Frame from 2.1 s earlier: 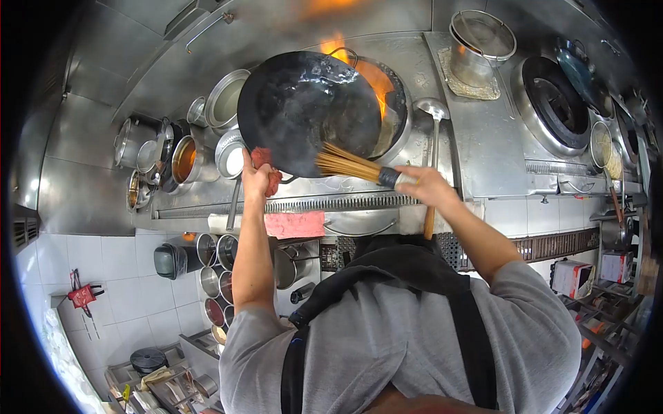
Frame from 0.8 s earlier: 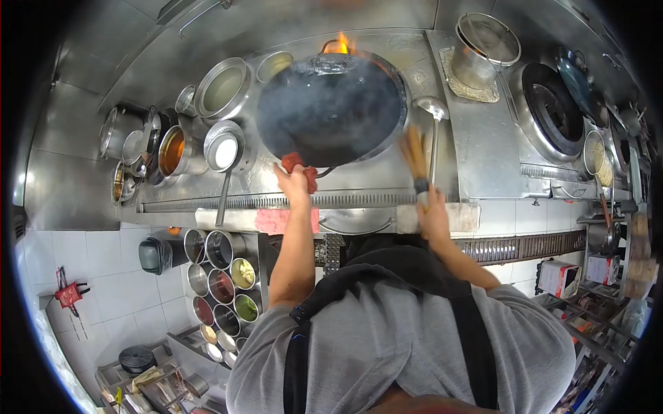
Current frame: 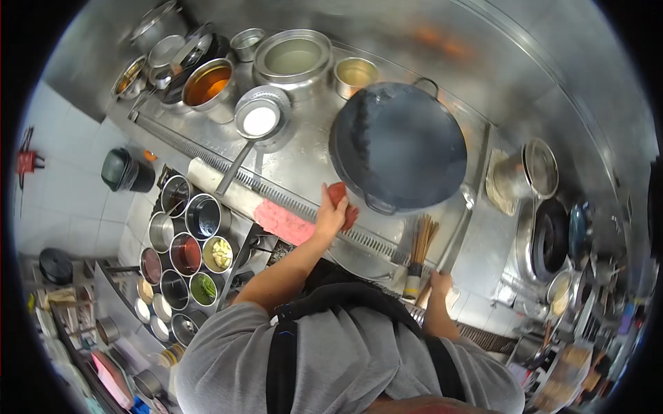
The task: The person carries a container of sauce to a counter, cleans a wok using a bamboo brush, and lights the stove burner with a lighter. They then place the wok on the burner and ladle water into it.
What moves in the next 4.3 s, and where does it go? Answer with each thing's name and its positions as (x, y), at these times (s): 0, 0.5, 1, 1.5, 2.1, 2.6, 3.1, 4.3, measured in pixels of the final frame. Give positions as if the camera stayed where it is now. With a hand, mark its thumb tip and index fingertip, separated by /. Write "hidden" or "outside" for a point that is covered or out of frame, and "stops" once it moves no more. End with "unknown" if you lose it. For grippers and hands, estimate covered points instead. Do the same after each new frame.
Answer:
black wok with loop handles: (399, 145) (399, 145) (399, 145) (399, 145) (399, 145) (399, 145) (399, 145) (421, 156)
dark red cloth: (343, 204) (282, 212) (281, 211) (281, 211) (282, 210) (281, 209) (283, 209) (372, 206)
steel ladle with wooden handle: (454, 246) (414, 101) (290, 71) (357, 102) (381, 94) (285, 75) (369, 84) (471, 265)
left hand: (342, 197)/(323, 184) (287, 219)/(275, 199) (286, 219)/(274, 200) (288, 217)/(276, 200) (288, 215)/(277, 200) (286, 217)/(275, 200) (289, 213)/(281, 200) (382, 197)/(383, 201)
right hand: (433, 270)/(439, 272) (410, 152)/(414, 142) (295, 78)/(295, 79) (386, 126)/(377, 124) (400, 137)/(405, 120) (298, 78)/(298, 80) (411, 106)/(396, 104) (443, 298)/(453, 285)

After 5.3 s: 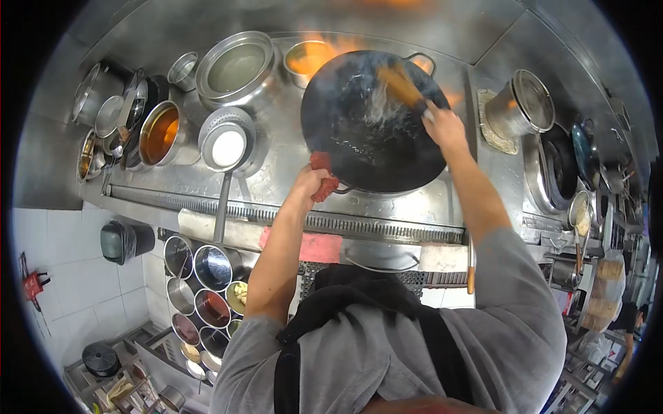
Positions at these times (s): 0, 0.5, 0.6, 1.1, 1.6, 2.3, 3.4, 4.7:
black wok with loop handles: (375, 121) (373, 120) (372, 121) (378, 120) (374, 120) (378, 121) (372, 142) (396, 149)
bamboo wok brush: (408, 93) (425, 113) (403, 80) (435, 86) (423, 78) (369, 82) (489, 132) (507, 152)
dark red cloth: (323, 176) (329, 182) (330, 182) (330, 182) (332, 183) (332, 183) (325, 215) (355, 216)
left hand: (328, 174)/(329, 172) (335, 181)/(335, 172) (335, 182)/(336, 173) (335, 179)/(339, 173) (336, 183)/(338, 174) (337, 181)/(340, 174) (331, 211)/(309, 185) (358, 217)/(319, 198)
right hand: (424, 126)/(427, 107) (446, 138)/(444, 121) (420, 112)/(423, 97) (451, 121)/(451, 103) (428, 106)/(439, 95) (380, 118)/(388, 100) (508, 165)/(512, 147) (511, 190)/(514, 176)

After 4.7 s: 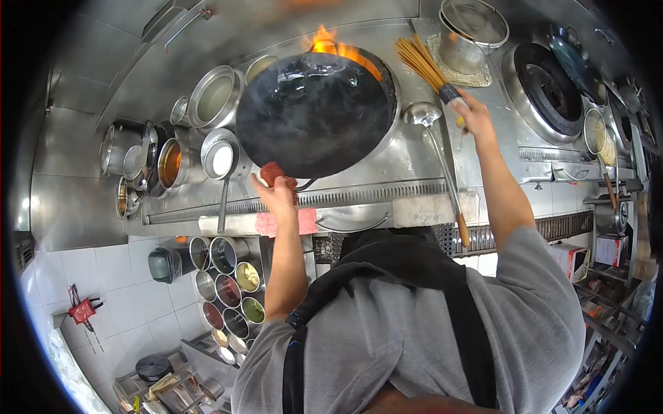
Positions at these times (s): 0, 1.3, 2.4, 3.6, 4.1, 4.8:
black wok with loop handles: (313, 116) (324, 97) stops
bamboo wok brush: (433, 76) (409, 178) stops
dark red cloth: (277, 177) (283, 219) stops
steel ladle with wooden handle: (445, 171) (382, 99) (194, 121) (203, 122) (203, 130) (207, 111)
left hand: (282, 178)/(255, 172) (282, 197)/(268, 187) (182, 126)/(186, 127) (199, 132)/(200, 134) (186, 145)/(190, 146) (208, 114)/(210, 118)
right hand: (451, 112)/(454, 97) (364, 181)/(368, 175) (441, 240)/(447, 238) (458, 252)/(462, 253) (455, 252)/(459, 254) (453, 297)/(458, 300)

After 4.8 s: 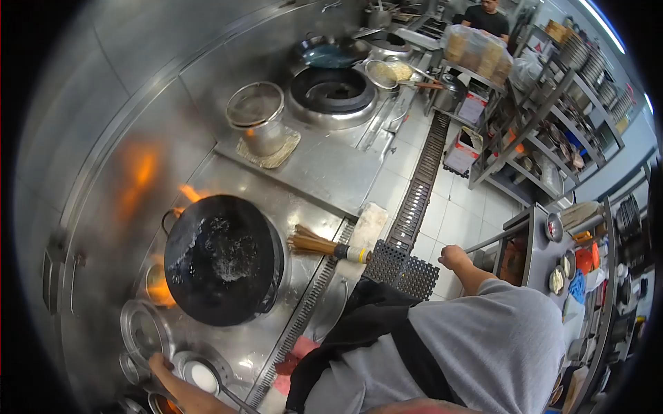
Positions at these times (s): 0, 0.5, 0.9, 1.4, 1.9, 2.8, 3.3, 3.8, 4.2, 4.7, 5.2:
steel ladle with wooden handle: (151, 350) (136, 343) (110, 264) (302, 192) (341, 226) stops
left hand: (156, 349)/(160, 352) (122, 341)/(124, 343) (129, 264)/(130, 267) (347, 214)/(332, 201) (376, 296)/(359, 287) (446, 106)/(442, 96) (370, 71)/(365, 68) (466, 176)/(460, 185) (608, 248)/(611, 258) unknown
right hand: (439, 260)/(443, 256) (419, 243)/(421, 240) (406, 217)/(407, 215) (356, 223)/(343, 221) (391, 242)/(383, 231) (491, 170)/(491, 169) (465, 145)/(464, 145) (422, 131)/(418, 133) (432, 174)/(425, 178) (465, 214)/(461, 219) (438, 307)/(430, 310)

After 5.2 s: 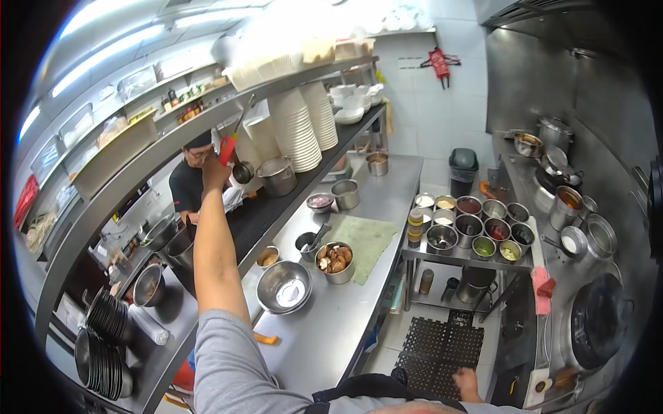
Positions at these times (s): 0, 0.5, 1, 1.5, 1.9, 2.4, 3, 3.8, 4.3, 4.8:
red long-nosed lighter: (234, 136) (217, 134) outside hidden hidden hidden hidden hidden hidden hidden
left hand: (225, 157)/(218, 146) (203, 159)/(193, 153) outside outside outside outside unknown
right hand: (454, 379)/(458, 375) (460, 376)/(465, 371) outside unknown

